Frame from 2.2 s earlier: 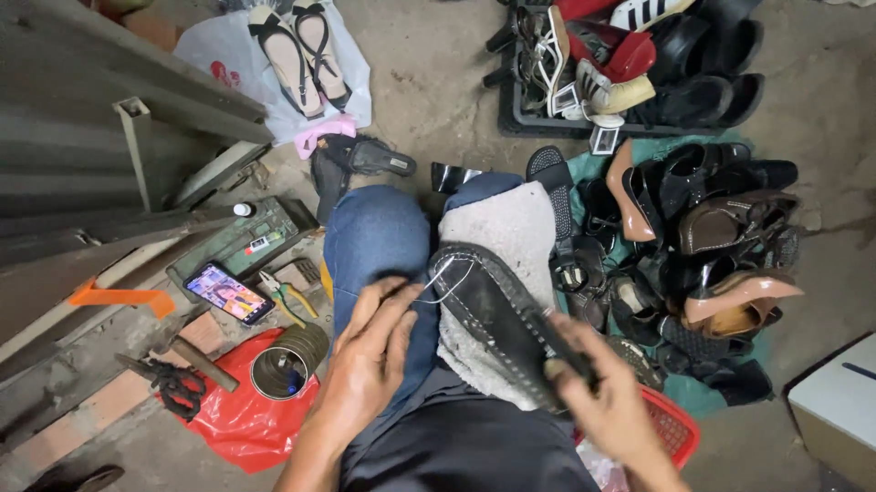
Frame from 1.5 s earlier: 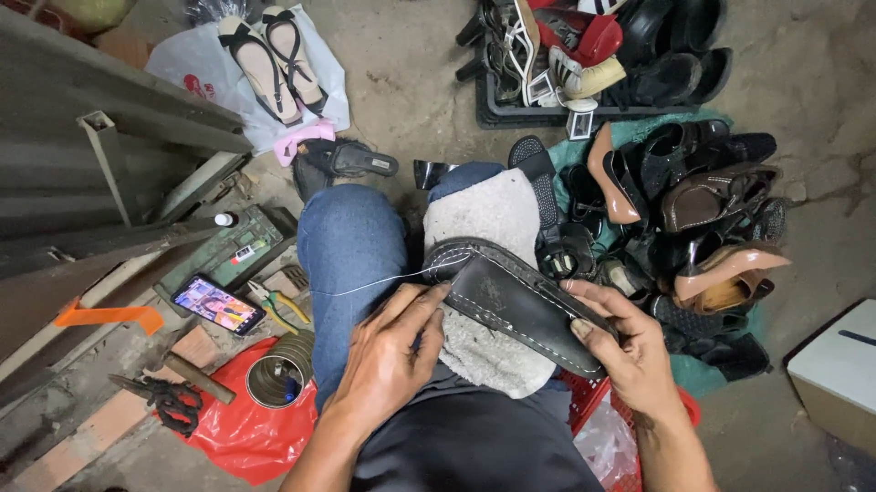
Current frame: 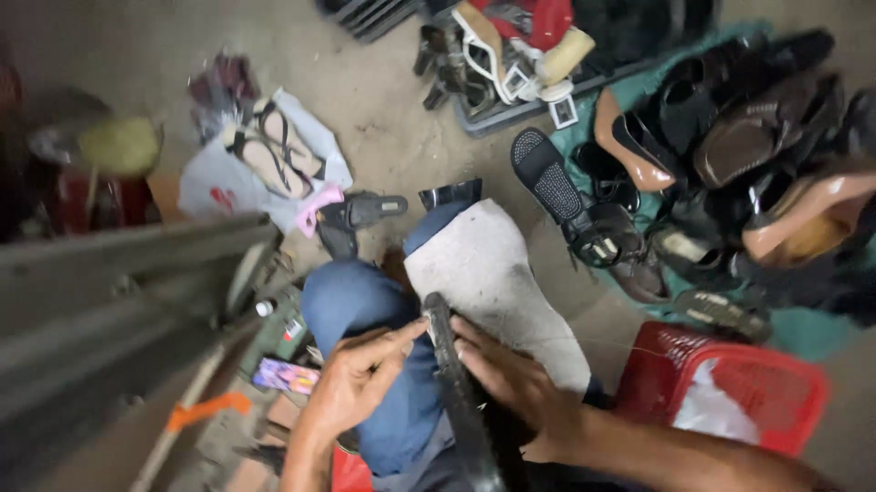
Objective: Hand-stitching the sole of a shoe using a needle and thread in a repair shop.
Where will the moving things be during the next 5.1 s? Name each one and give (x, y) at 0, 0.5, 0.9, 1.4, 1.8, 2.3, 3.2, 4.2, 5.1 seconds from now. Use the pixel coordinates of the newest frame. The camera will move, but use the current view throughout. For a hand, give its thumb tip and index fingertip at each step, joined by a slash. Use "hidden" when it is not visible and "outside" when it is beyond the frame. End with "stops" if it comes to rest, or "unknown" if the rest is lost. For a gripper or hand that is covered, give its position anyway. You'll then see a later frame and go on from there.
black sandal with white stitching: (463, 396) (428, 399) (440, 417) (454, 409) (449, 404) (444, 393) (456, 395) (467, 383) (462, 385)
stitching awl: (424, 325) (403, 335) (411, 335) (413, 341) (410, 344) (363, 400) (405, 331) (404, 372) (418, 362)
white thread: (527, 342) (460, 324) (438, 323) (437, 328) (434, 326) (390, 356) (413, 331) hidden (406, 337)
left hand: (403, 351)/(423, 329) (391, 351)/(401, 340) (403, 350)/(410, 345) (410, 352)/(409, 352) (417, 360)/(412, 341) (382, 393)/(359, 424) (393, 342)/(401, 314) (413, 371)/(414, 366) (420, 369)/(395, 326)
right hand: (470, 426)/(463, 349) (464, 390)/(466, 375) (470, 326)/(454, 308) (453, 331)/(438, 322) (444, 338)/(426, 311) (470, 341)/(450, 338) (451, 417)/(455, 325) (468, 386)/(465, 329) (538, 317)/(531, 344)

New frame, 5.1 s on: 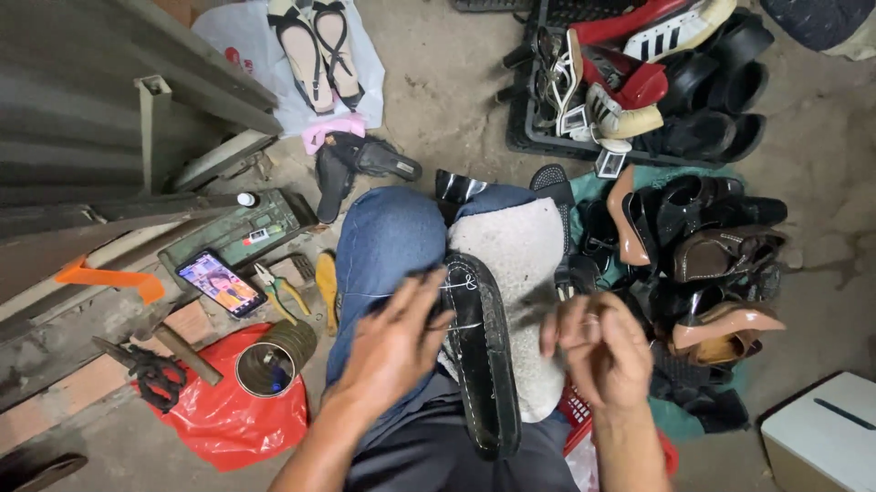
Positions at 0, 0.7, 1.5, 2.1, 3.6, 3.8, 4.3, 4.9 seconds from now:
black sandal with white stitching: (480, 353) (484, 345) (538, 320) (547, 319) (483, 363) (466, 369) (471, 378) (473, 369)
stitching awl: (443, 316) (465, 329) (481, 307) (487, 297) (470, 288) (444, 296) (458, 308) (462, 300)
white thread: (452, 287) (387, 300) (435, 298) (425, 292) (513, 294) (498, 292) (488, 309) (485, 301)
left hand: (438, 324)/(437, 273) (441, 325)/(466, 293) (451, 348)/(473, 307) (456, 341)/(484, 300) (451, 299)/(467, 283) (431, 308)/(437, 300) (451, 315)/(451, 309) (456, 314)/(453, 307)
right hand: (601, 314)/(585, 335) (529, 411)/(527, 380) (632, 338)/(601, 319) (641, 337)/(608, 322) (477, 390)/(500, 322) (516, 364)/(529, 327) (504, 334)/(501, 331) (495, 324)/(490, 285)

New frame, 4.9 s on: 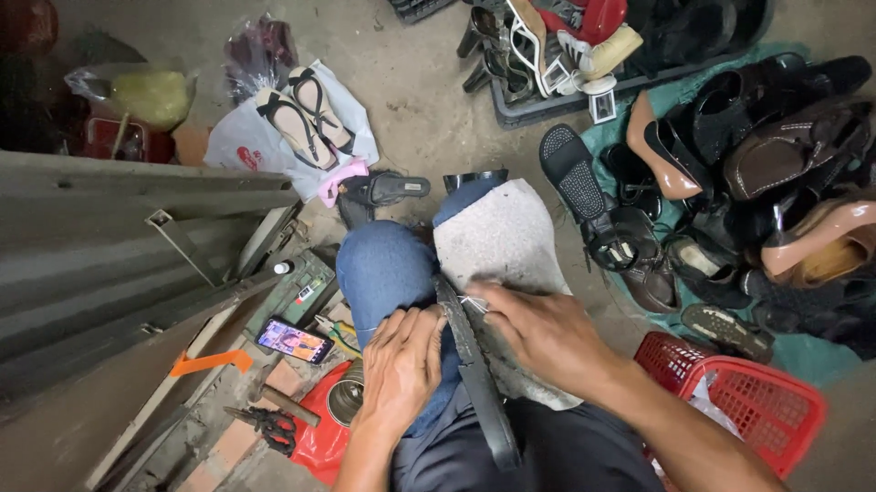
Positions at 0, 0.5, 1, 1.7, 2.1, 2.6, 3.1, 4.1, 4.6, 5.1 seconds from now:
black sandal with white stitching: (475, 372) (465, 357) (462, 370) (491, 356) (497, 354) (498, 353) (491, 356) (490, 348) (524, 323) (550, 306)
stitching awl: (446, 309) (358, 385) (385, 357) (464, 383) (466, 327) (320, 394) (452, 346) (465, 340) (431, 321) (467, 301)
white thread: (472, 302) (409, 331) (411, 321) (441, 334) (440, 305) (406, 337) (384, 308) (397, 302) (361, 308) (365, 310)
left hand: (441, 324)/(442, 317) (398, 379)/(362, 387) (407, 349)/(411, 356) (459, 363)/(438, 391) (456, 321)/(450, 310) (340, 393)/(348, 390) (443, 342)/(424, 298) (450, 345)/(464, 311) (419, 361)/(422, 321) (452, 350)/(466, 305)
right hand: (491, 320)/(471, 286) (492, 303)/(477, 277) (543, 385)/(551, 392) (522, 452)/(518, 324) (534, 445)/(531, 371) (603, 342)/(604, 343) (508, 310)/(500, 280) (587, 357)/(592, 369) (589, 363)/(584, 332) (623, 301)/(613, 286)

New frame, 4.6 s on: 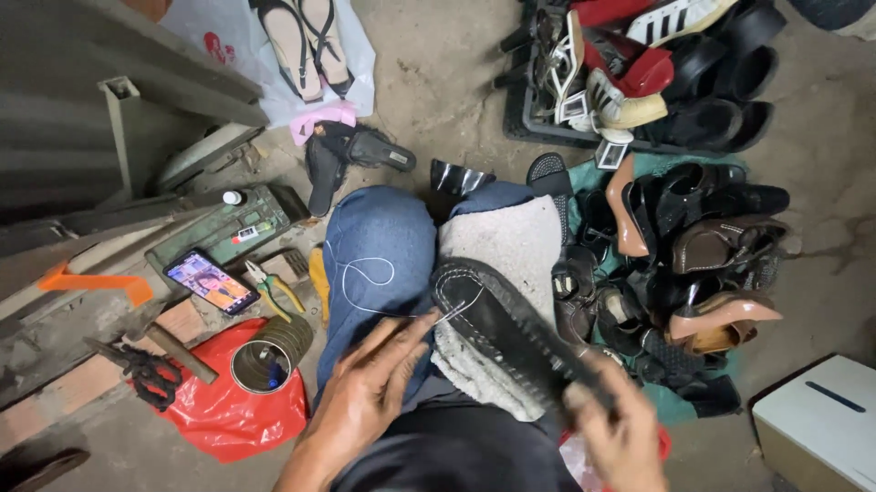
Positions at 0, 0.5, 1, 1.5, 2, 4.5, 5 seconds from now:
black sandal with white stitching: (512, 336) (544, 327) (545, 324) (503, 357) (490, 349) hidden (466, 357)
stitching awl: (445, 316) (479, 304) (479, 297) (461, 301) hidden hidden (383, 325)
white thread: (370, 280) (366, 282) (362, 280) (370, 272) (386, 271) hidden (400, 285)
left hand: (418, 354)/(437, 314) (448, 348)/(477, 307) (444, 344)/(477, 302) (430, 329)/(454, 308) (466, 305)/(480, 292) unknown
right hand: (572, 391)/(564, 359) (618, 343)/(607, 326) (610, 360)/(595, 336) (491, 389)/(522, 327) (483, 374)/(500, 306) unknown

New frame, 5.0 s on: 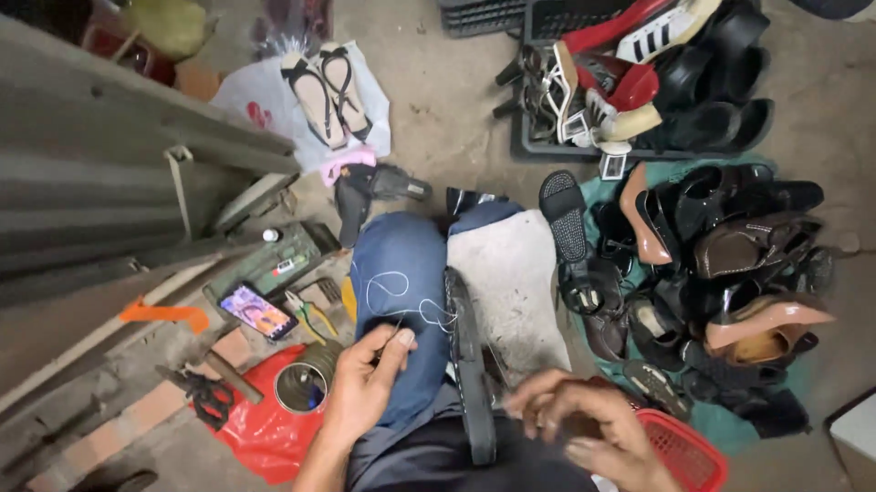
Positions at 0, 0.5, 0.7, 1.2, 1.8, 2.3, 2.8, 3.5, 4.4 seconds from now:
black sandal with white stitching: (469, 366) (477, 358) (477, 362) (488, 362) (485, 360) (480, 363) (485, 363) (522, 342) (540, 331)
stitching awl: (390, 338) (445, 372) (447, 361) (448, 329) (271, 338) (463, 364) (470, 366) (439, 320) (489, 318)
white thread: (404, 301) (387, 300) (383, 300) (380, 299) (390, 320) (391, 333) (392, 331) (433, 316) (422, 322)
left hand: (408, 337)/(412, 357) (450, 380)/(447, 379) (443, 349)/(424, 378) (460, 333)/(458, 336) (280, 345)/(268, 333) (441, 369)/(461, 326) (449, 367)/(469, 326) (429, 358)/(430, 320) (457, 357)/(483, 322)
right hand: (561, 438)/(543, 439) (483, 469)/(514, 338) (479, 470)/(502, 360) (501, 454)/(518, 390) (611, 342)/(620, 319) (502, 343)/(505, 334) (550, 347)/(546, 357) (594, 382)/(578, 347) (617, 341)/(598, 331)

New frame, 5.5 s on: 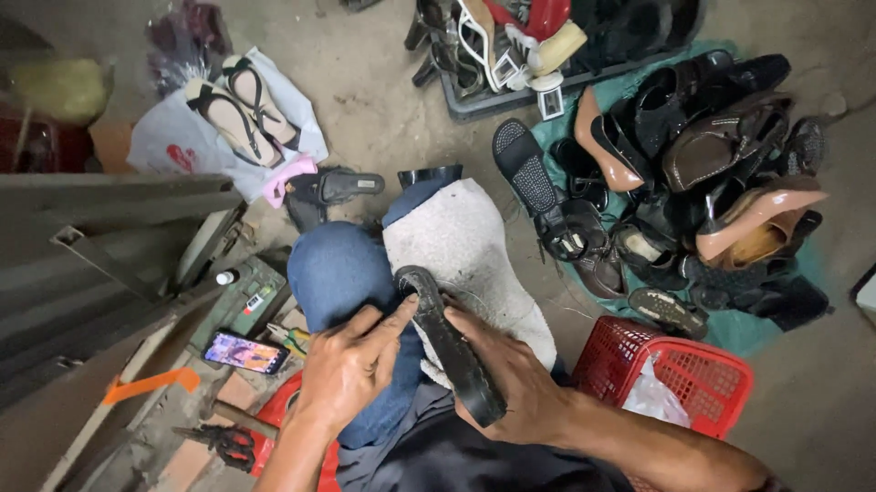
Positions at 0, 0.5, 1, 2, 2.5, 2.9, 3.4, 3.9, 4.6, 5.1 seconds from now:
black sandal with white stitching: (452, 344) (420, 381) (426, 386) (418, 317) (431, 320) (446, 322) (472, 326) stops
stitching awl: (413, 297) (392, 331) (396, 333) hidden hidden hidden (393, 345) (415, 326) (405, 325) hidden
white thread: (463, 294) (454, 359) (422, 342) (390, 326) (399, 320) (408, 313) (424, 302) (346, 341) (413, 305) (409, 314)
left hand: (390, 331)/(412, 296) (384, 346)/(392, 331) (397, 346)/(396, 349) (407, 273)/(397, 282) unknown
right hand: (456, 385)/(455, 315) (518, 313)/(524, 311) (461, 356)/(448, 359) (454, 307)/(433, 274) unknown

